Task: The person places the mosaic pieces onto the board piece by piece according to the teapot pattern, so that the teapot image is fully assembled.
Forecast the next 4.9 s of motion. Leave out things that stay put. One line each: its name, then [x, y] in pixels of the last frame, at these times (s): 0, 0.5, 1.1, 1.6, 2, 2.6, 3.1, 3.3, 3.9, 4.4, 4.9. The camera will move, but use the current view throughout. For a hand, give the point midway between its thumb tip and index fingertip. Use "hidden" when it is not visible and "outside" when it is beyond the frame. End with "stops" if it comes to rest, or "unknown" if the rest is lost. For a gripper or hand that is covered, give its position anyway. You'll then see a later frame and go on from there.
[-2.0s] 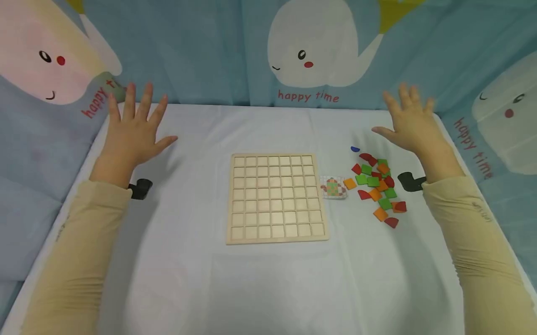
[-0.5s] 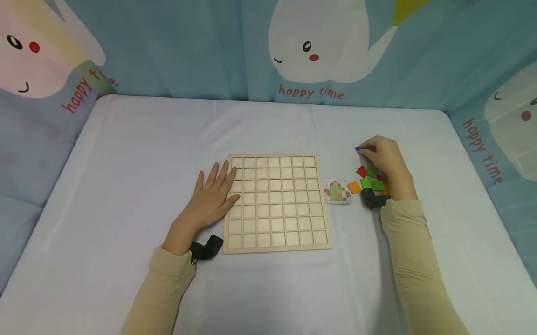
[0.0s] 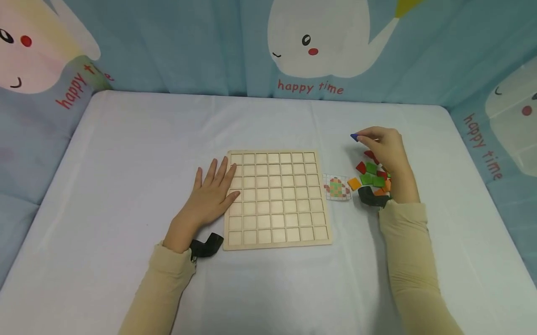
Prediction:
blue semicircle tile: [355, 137] [315, 146] [277, 159] [273, 159] stops
right hand: [354, 136] [315, 144] [273, 156] [268, 155] [268, 156] [277, 154] [323, 156] [337, 156] [363, 163] [358, 166] [356, 166]

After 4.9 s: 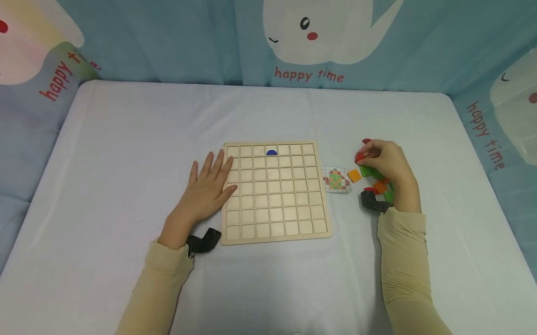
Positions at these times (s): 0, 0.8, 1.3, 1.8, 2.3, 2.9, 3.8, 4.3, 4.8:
red quarter-circle tile: [359, 157] [357, 147] [334, 145] [282, 152] [258, 160] stops
right hand: [356, 159] [353, 148] [330, 144] [281, 149] [256, 156] [254, 158] [253, 161] [270, 158] [327, 158]

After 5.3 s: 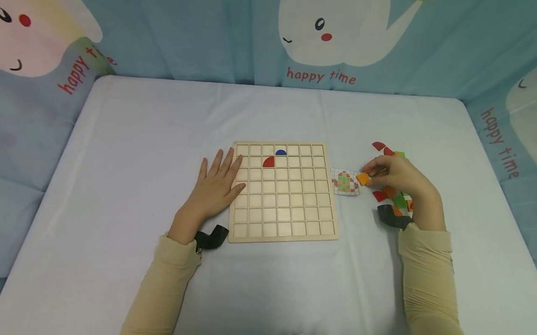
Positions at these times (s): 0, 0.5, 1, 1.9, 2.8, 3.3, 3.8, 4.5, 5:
orange square tile: [363, 178] [365, 178] [370, 174] [342, 160] [295, 157] [283, 162] stops
right hand: [362, 178] [363, 180] [371, 176] [339, 161] [291, 157] [280, 158] [280, 157] [280, 156] [306, 146]

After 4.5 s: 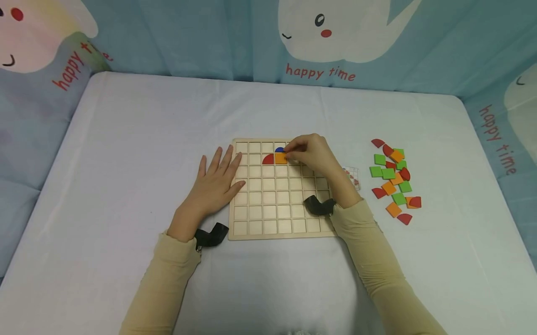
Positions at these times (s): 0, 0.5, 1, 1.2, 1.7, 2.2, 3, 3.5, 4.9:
red quarter-circle tile: [378, 142] [378, 142] [378, 142] [378, 141] [378, 141] [379, 140] [377, 143] [372, 141] [303, 158]
right hand: [280, 154] [305, 143] [354, 135] [368, 134] [382, 135] [378, 138] [374, 143] [369, 143] [300, 156]

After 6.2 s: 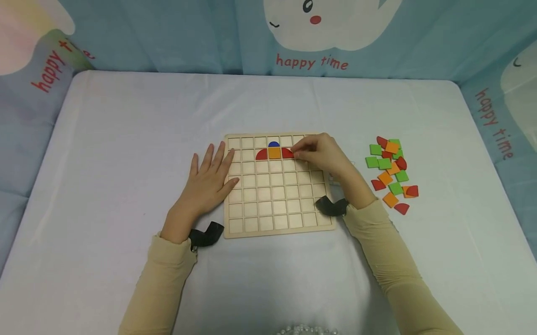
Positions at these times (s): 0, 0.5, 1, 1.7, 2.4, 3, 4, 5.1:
green square tile: [375, 149] [375, 149] [375, 149] [375, 149] [375, 150] [363, 141] [288, 150] [263, 167]
right hand: [289, 152] [341, 137] [371, 142] [373, 148] [374, 151] [362, 142] [285, 148] [259, 164]

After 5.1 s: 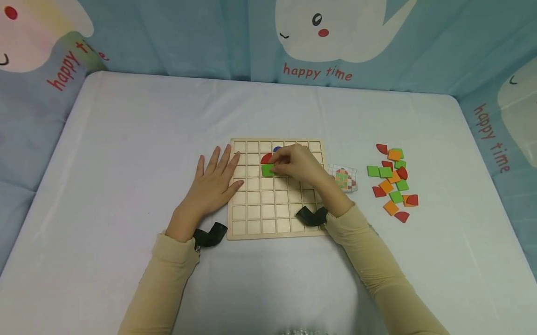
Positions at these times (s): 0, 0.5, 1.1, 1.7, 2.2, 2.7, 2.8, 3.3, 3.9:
right hand: [265, 167] [266, 167] [271, 163] [325, 156] [369, 162] [387, 164] [387, 165] [380, 170] [382, 174]

